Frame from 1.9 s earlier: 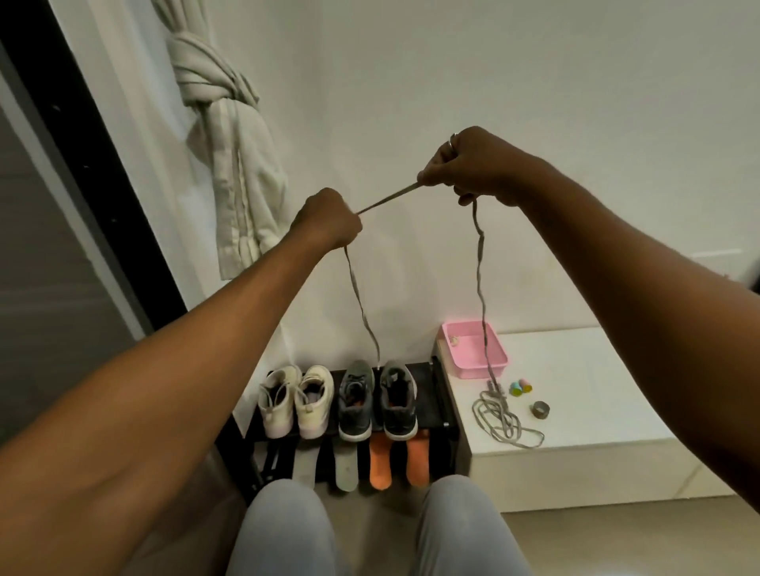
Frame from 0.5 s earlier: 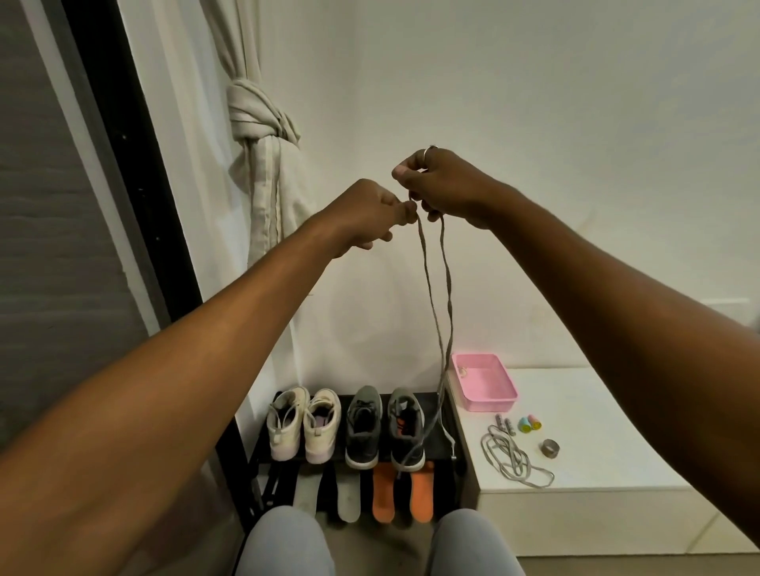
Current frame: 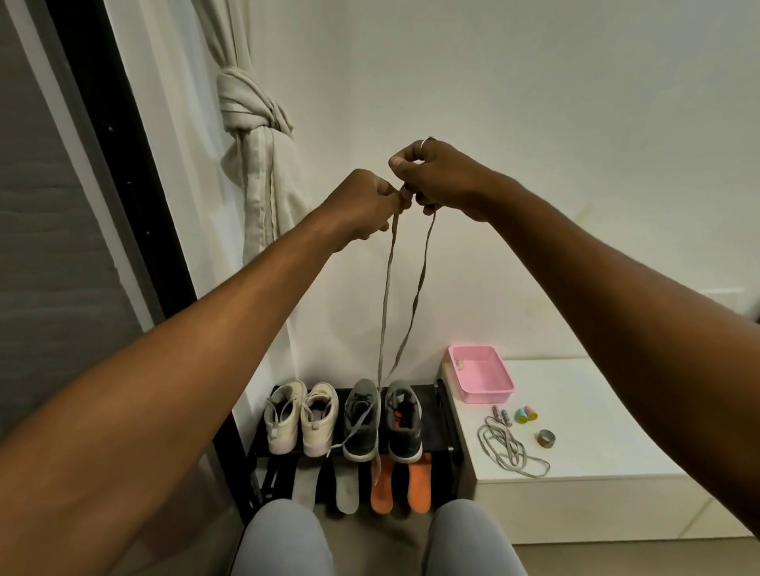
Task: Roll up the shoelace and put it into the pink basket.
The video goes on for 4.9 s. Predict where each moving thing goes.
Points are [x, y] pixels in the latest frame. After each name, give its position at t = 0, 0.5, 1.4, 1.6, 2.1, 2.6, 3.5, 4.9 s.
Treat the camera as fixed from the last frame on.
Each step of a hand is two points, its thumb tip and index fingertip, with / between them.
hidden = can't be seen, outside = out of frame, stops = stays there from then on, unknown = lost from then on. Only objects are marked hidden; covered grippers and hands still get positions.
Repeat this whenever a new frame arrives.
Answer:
grey flat shoelace: [397, 216] [401, 230] [405, 264] [438, 269] [453, 273] [442, 300] [398, 250] [392, 239]
left hand: [410, 191]/[403, 210] [422, 203]/[392, 221] [402, 178]/[413, 192] [395, 192]/[368, 150] [406, 221]/[400, 252] [363, 174]/[386, 177] [377, 213]/[390, 229] [374, 217]/[400, 227]
right hand: [392, 159]/[395, 172] [401, 196]/[395, 168] [403, 202]/[394, 219] [405, 208]/[400, 230] [406, 215]/[413, 237] [396, 222]/[395, 253] [410, 231]/[417, 275] [392, 241]/[400, 279]

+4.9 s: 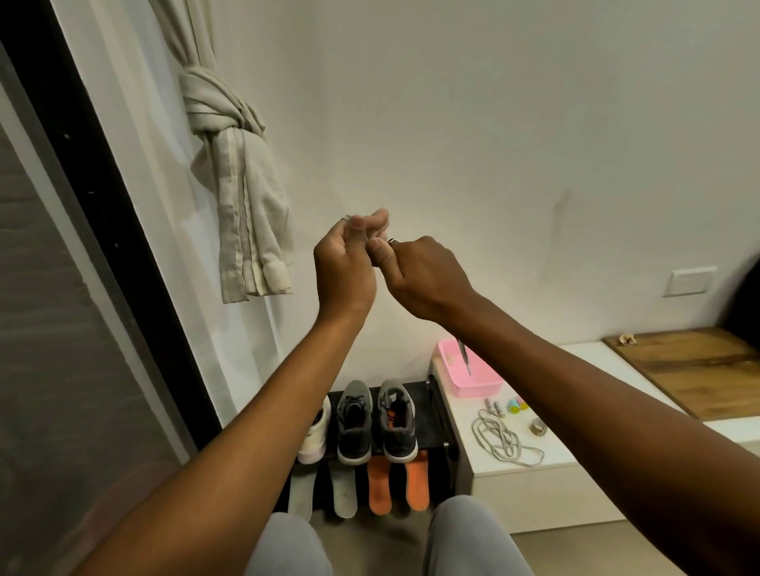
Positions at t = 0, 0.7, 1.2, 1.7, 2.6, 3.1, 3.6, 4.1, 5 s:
grey flat shoelace: [374, 238] [387, 283] [373, 266] [358, 268] [353, 283] [358, 282] [353, 277] [352, 274] [361, 280]
left hand: [354, 216]/[381, 225] [388, 242]/[392, 281] [356, 241]/[366, 246] [336, 246]/[356, 250] [337, 267]/[357, 264] [347, 272]/[366, 265] [344, 269]/[357, 265] [338, 263]/[353, 259] [357, 265]/[370, 259]
right hand: [374, 239]/[385, 279] [403, 217]/[425, 265] [390, 262]/[393, 283] [375, 282]/[387, 292] [357, 296]/[353, 293] [365, 296]/[363, 296] [368, 294]/[352, 292] [367, 297]/[354, 295] [359, 278]/[363, 269]

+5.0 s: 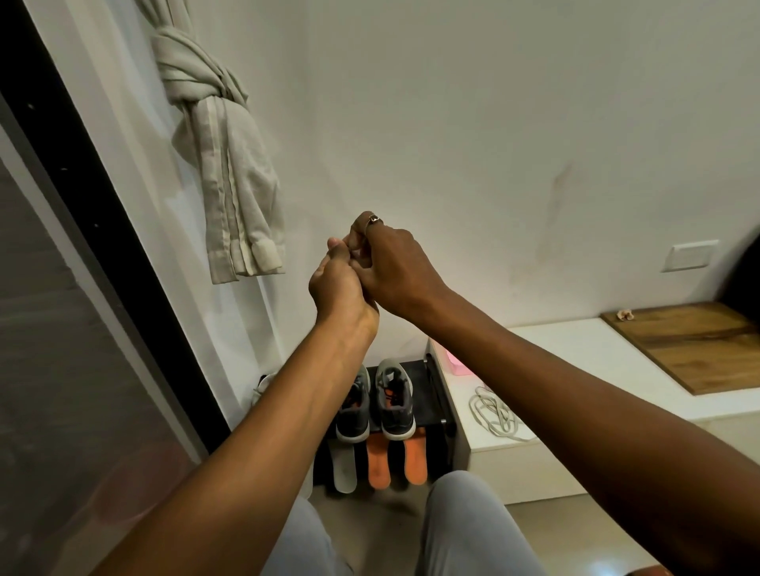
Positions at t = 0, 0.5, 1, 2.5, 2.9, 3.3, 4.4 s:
grey flat shoelace: [351, 258] [352, 258] [353, 259] [381, 302] [380, 320] [404, 307] hidden
left hand: [347, 242]/[361, 235] [368, 237]/[385, 236] [346, 249]/[358, 243] [377, 261]/[394, 276] [381, 283]/[393, 296] [381, 293]/[401, 304] [444, 333]/[444, 347]
right hand: [349, 255]/[354, 246] [363, 238]/[372, 235] [359, 263]/[363, 267] [398, 282]/[384, 286] [395, 320]/[391, 316] [404, 317]/[400, 322] [454, 358]/[448, 357]

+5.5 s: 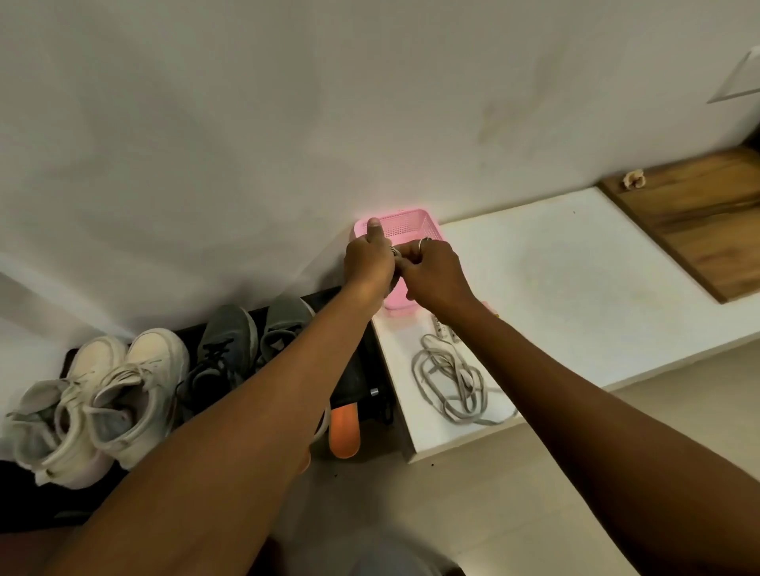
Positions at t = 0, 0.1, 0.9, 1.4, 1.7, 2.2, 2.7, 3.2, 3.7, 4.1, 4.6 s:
grey flat shoelace: [395, 253] [403, 255] [387, 296] stops
light grey flat shoelace: [452, 378] [452, 378] [452, 378] [452, 378] [452, 378] [452, 378] [452, 378] [452, 378] [457, 395] [414, 420] [176, 568]
left hand: [373, 216]/[387, 239] [381, 213]/[396, 240] [377, 257]/[382, 256] [380, 271]/[371, 262] [370, 283]/[373, 275] [368, 280]/[369, 269] [368, 281]/[373, 274] [433, 365]/[434, 355] [405, 380]/[409, 371] [398, 388]/[391, 355] [117, 482]/[140, 527]
right hand: [398, 257]/[390, 264] [404, 255]/[397, 259] [394, 297]/[394, 287] [426, 291]/[401, 280] [423, 310]/[411, 302] [385, 300]/[402, 296] [423, 289]/[427, 285] [441, 376]/[479, 366] [458, 379]/[467, 381] [385, 378]/[402, 394] [128, 444]/[228, 537]

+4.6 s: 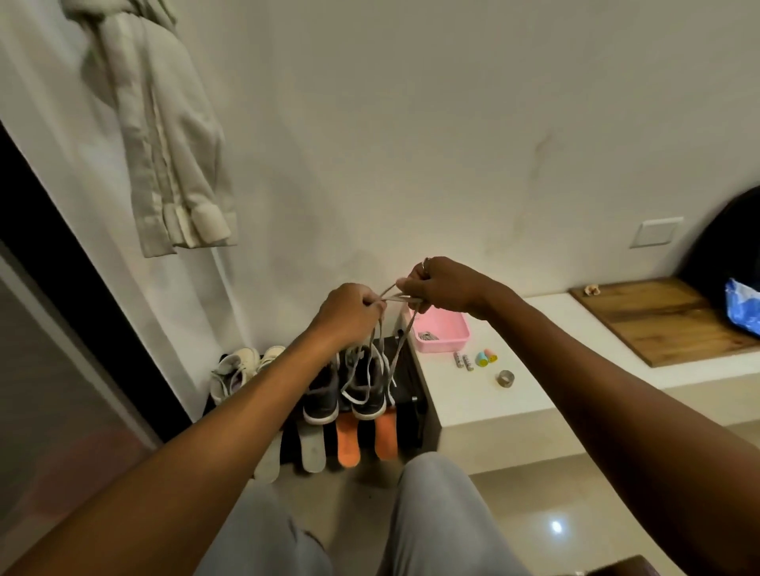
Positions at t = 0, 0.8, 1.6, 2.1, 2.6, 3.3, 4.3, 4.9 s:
light grey flat shoelace: [382, 338] [370, 311] [374, 347] [414, 347] [387, 363] [404, 367] [396, 348] [406, 381]
left hand: [385, 300]/[385, 314] [356, 312]/[352, 302] [365, 327]/[368, 326] [311, 285]/[322, 316] [331, 303]/[334, 334] [319, 304]/[325, 334] [298, 260]/[305, 295] [336, 311]/[348, 332]
right hand: [399, 283]/[413, 304] [382, 309]/[375, 291] [358, 310]/[354, 300] [387, 275]/[383, 285] [359, 317]/[349, 274] [361, 328]/[351, 307] [364, 301]/[359, 323] [338, 307]/[354, 326]

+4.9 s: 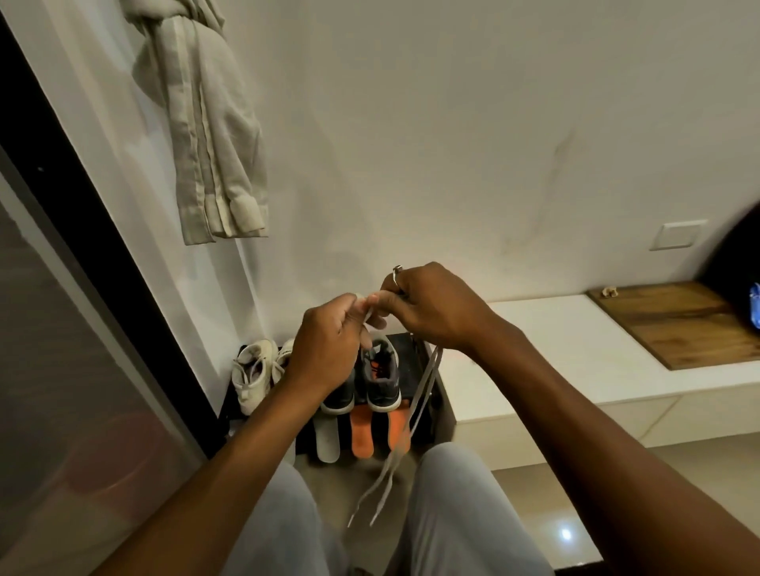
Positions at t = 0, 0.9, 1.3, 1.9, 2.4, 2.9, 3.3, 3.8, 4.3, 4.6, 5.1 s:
light grey flat shoelace: [427, 368] [331, 297] [390, 339] [357, 292] [375, 318] [380, 330] [357, 302] [348, 310] [346, 318] [355, 327] [354, 328]
left hand: [365, 296]/[374, 317] [310, 259]/[336, 274] [387, 310]/[405, 348] [332, 258]/[361, 259] [369, 312]/[388, 327] [370, 279]/[384, 317] [340, 272]/[360, 268] [334, 284]/[354, 279] [328, 298]/[347, 287] [339, 303]/[359, 295] [348, 312]/[362, 301]
right hand: [367, 292]/[381, 312] [354, 300]/[376, 335] [386, 278]/[418, 324] [382, 287]/[391, 338] [384, 283]/[390, 333] [400, 276]/[413, 323] [376, 294]/[389, 339] [350, 320]/[387, 330] [355, 325]/[366, 338] [360, 347]/[361, 339] [359, 344]/[366, 338]

